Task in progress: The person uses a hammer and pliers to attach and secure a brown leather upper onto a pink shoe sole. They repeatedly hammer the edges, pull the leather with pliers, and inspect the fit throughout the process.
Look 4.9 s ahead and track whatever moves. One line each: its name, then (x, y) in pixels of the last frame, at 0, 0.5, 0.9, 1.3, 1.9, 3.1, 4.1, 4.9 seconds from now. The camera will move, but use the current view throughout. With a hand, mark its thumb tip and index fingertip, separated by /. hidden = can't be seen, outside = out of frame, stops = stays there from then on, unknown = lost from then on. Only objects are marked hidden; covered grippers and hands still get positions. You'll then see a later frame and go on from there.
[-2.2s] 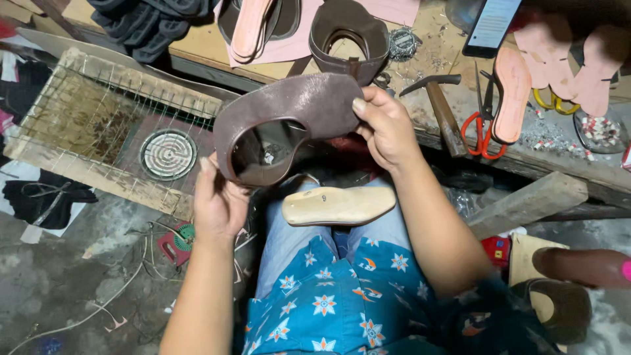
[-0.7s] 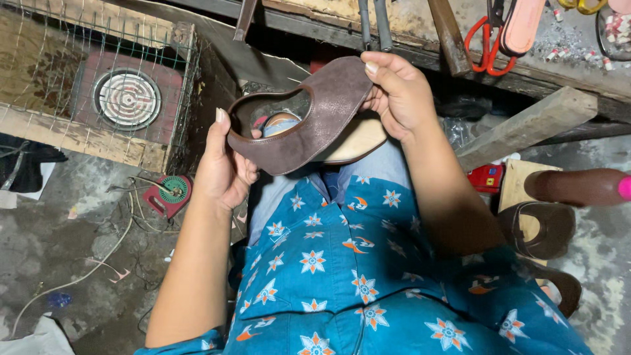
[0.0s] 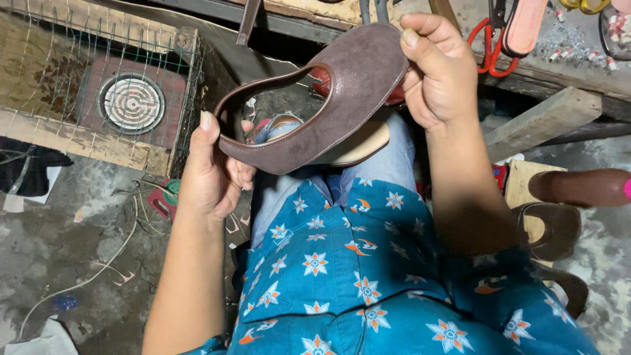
brown leather shoe upper: (330, 116) (351, 82) (318, 81) (316, 85) (214, 45) (83, 126) (70, 114) (58, 83)
cream shoe last with pink sole: (355, 146) (355, 146) (355, 146) (355, 146) (355, 146) (226, 172) (238, 162) (252, 146)
left hand: (199, 116)/(247, 129) (245, 147)/(239, 118) (271, 167)/(235, 114) (271, 166)/(235, 115) (167, 137)/(152, 117) (72, 150)/(86, 141) (69, 144)/(79, 134) (72, 125)/(85, 111)
right hand: (411, 37)/(411, 22) (419, 41)/(415, 21) (421, 53)/(420, 41) (419, 58)/(419, 47) (334, 72)/(324, 71) (294, 111)/(293, 111) (289, 109)/(288, 108) (289, 104)/(287, 103)

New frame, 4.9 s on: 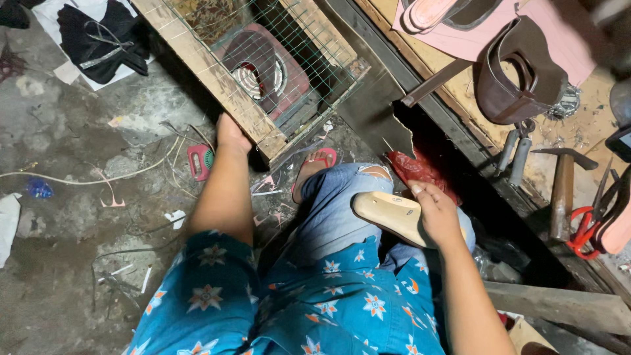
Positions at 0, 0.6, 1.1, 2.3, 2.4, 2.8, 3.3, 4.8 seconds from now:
brown leather shoe upper: (248, 57) (255, 75) (250, 87) (463, 251) (459, 253) (458, 254) (449, 259) (471, 281)
cream shoe last with pink sole: (394, 217) (395, 220) (399, 224) (430, 244) (430, 244) (433, 241) (426, 238) (460, 255)
left hand: (231, 92)/(247, 87) (231, 100)/(244, 96) (223, 106)/(227, 115) (408, 214)/(402, 210) (409, 216)/(402, 212) (395, 208)/(391, 214) (388, 214)/(378, 222) (426, 225)/(427, 231)
right hand: (417, 190)/(410, 185) (420, 194)/(413, 188) (423, 197)/(417, 191) (503, 251)/(495, 248) (494, 251)/(488, 248) (494, 253)/(490, 251) (479, 251)/(479, 255) (512, 278)/(512, 279)

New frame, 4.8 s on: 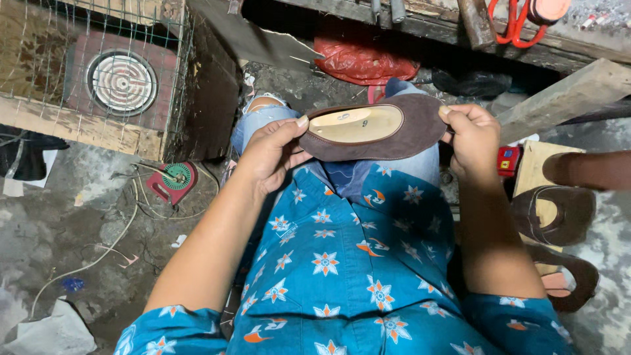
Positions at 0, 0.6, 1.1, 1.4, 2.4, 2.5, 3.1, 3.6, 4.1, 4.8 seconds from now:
brown leather shoe upper: (394, 143) (415, 114) (362, 139) (355, 138) (287, 142) (283, 138) (279, 144) (278, 140) (277, 140) (196, 75)
cream shoe last with pink sole: (363, 125) (374, 152) (354, 200) (347, 202) (265, 103) (260, 101) (248, 117) (247, 123) (244, 123) (245, 137)
left hand: (301, 120)/(311, 124) (324, 188)/(333, 159) (351, 134)/(351, 108) (358, 112)/(358, 93) (237, 58)/(252, 64) (234, 67)/(248, 71) (230, 83)/(244, 83) (220, 85)/(241, 84) (222, 86)/(242, 85) (208, 71)/(187, 73)
right hand: (448, 109)/(448, 111) (449, 75)/(450, 78) (362, 72)/(364, 72) (351, 76)/(346, 65) (334, 137)/(321, 148) (327, 143)/(315, 156) (304, 168)/(308, 168) (311, 162)/(312, 161) (309, 161)/(310, 161) (266, 119)/(253, 71)

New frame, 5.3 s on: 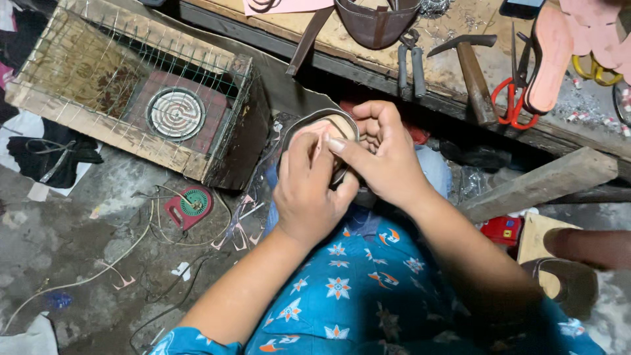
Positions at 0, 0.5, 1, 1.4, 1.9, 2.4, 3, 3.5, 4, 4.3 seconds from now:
brown leather shoe upper: (320, 148) (324, 159) (315, 152) (309, 152) (287, 135) (297, 143) (305, 141) (338, 180) (361, 232) (302, 225)
cream shoe last with pink sole: (323, 133) (321, 159) (312, 155) (307, 152) (280, 142) (290, 146) (301, 141) (302, 163) (310, 201) (314, 204)
gray-handled pliers: (410, 63) (410, 63) (410, 63) (410, 63) (410, 63) (417, 56) (457, 75) (382, 212) (396, 249) (402, 254)
left hand: (348, 168)/(332, 135) (327, 151)/(331, 120) (319, 149)/(310, 138) (315, 147)/(311, 108) (273, 118)/(271, 95) (286, 129)/(281, 107) (304, 134)/(298, 110) (348, 185)/(349, 154) (367, 235)/(378, 212) (370, 248)/(385, 224)
right hand: (342, 141)/(356, 113) (341, 139)/(342, 107) (327, 118)/(321, 116) (318, 107)/(317, 106) (415, 65)/(439, 55) (435, 62)/(431, 67) (446, 117)/(430, 92) (387, 234)/(372, 223) (402, 285)/(392, 239) (411, 290)/(404, 246)

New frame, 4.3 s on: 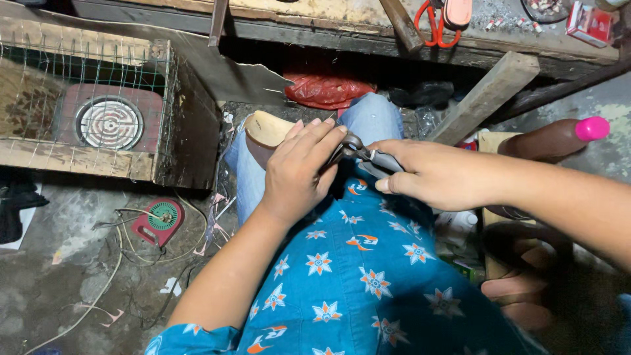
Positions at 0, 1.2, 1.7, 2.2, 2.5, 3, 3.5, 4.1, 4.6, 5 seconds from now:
brown leather shoe upper: (264, 156) (218, 23) (215, 39) (224, 75) (233, 86) (242, 65) (266, 52) (322, 140) (324, 140) (335, 147)
cream shoe last with pink sole: (269, 131) (241, 78) (236, 90) (239, 96) (241, 86) (248, 81) (259, 59) (315, 125) (321, 122) (336, 132)
gray-handled pliers: (367, 158) (233, 35) (228, 58) (245, 84) (253, 78) outside (343, 6) stops
wooden-handled hammer: (401, 23) (401, 23) (401, 23) (401, 23) (401, 23) (401, 23) outside (399, 121) (408, 127) (416, 42)
left hand: (336, 162)/(342, 128) (205, 26)/(206, 4) (195, 43)/(201, 24) (216, 60)/(214, 50) (219, 55)/(212, 51) (218, 51)/(203, 29) (272, 72)/(252, 38) (331, 117)/(334, 116) (334, 114)/(335, 114) (346, 136)/(344, 114)
right hand: (382, 185)/(368, 153) (246, 62)/(259, 51) (260, 93)/(268, 77) (269, 113)/(277, 97) (276, 110)/(280, 91) (341, 30)/outside (378, 7)/outside (394, 123)/(397, 116) (394, 130)/(405, 121) (399, 66)/(416, 42)

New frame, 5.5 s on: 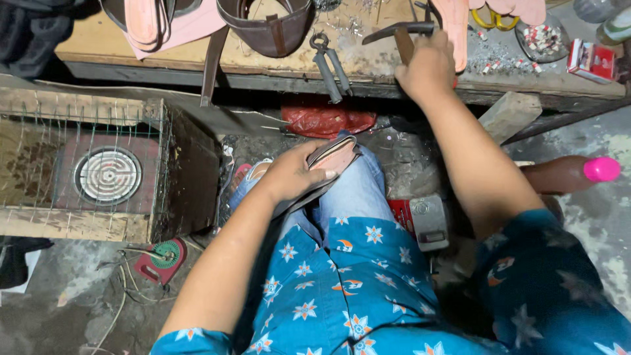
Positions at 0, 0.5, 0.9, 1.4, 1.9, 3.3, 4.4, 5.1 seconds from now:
brown leather shoe upper: (320, 163) (319, 165) (325, 165) (346, 175) (287, 224) (328, 167) (331, 168) (329, 174)
cream shoe last with pink sole: (330, 166) (331, 163) (334, 168) (275, 192) (280, 201) (339, 174) (336, 184) (338, 181)
gray-handled pliers: (329, 67) (327, 66) (396, 136) (363, 199) (370, 207) (343, 176) (346, 186) (342, 182)
wooden-handled hammer: (405, 47) (418, 104) stops
left hand: (328, 177)/(327, 144) (331, 171)/(331, 145) (326, 172)/(326, 147) (338, 201)/(338, 166) (339, 205)/(344, 177) (327, 178)/(325, 152) (326, 185)/(323, 152) (331, 170)/(333, 156)
right hand: (401, 62)/(416, 43) (335, 68)/(342, 62) (396, 153)/(378, 135) (370, 220)/(367, 188) (377, 230)/(378, 197) (345, 191)/(356, 179) (349, 200)/(350, 180) (352, 203)/(356, 189)

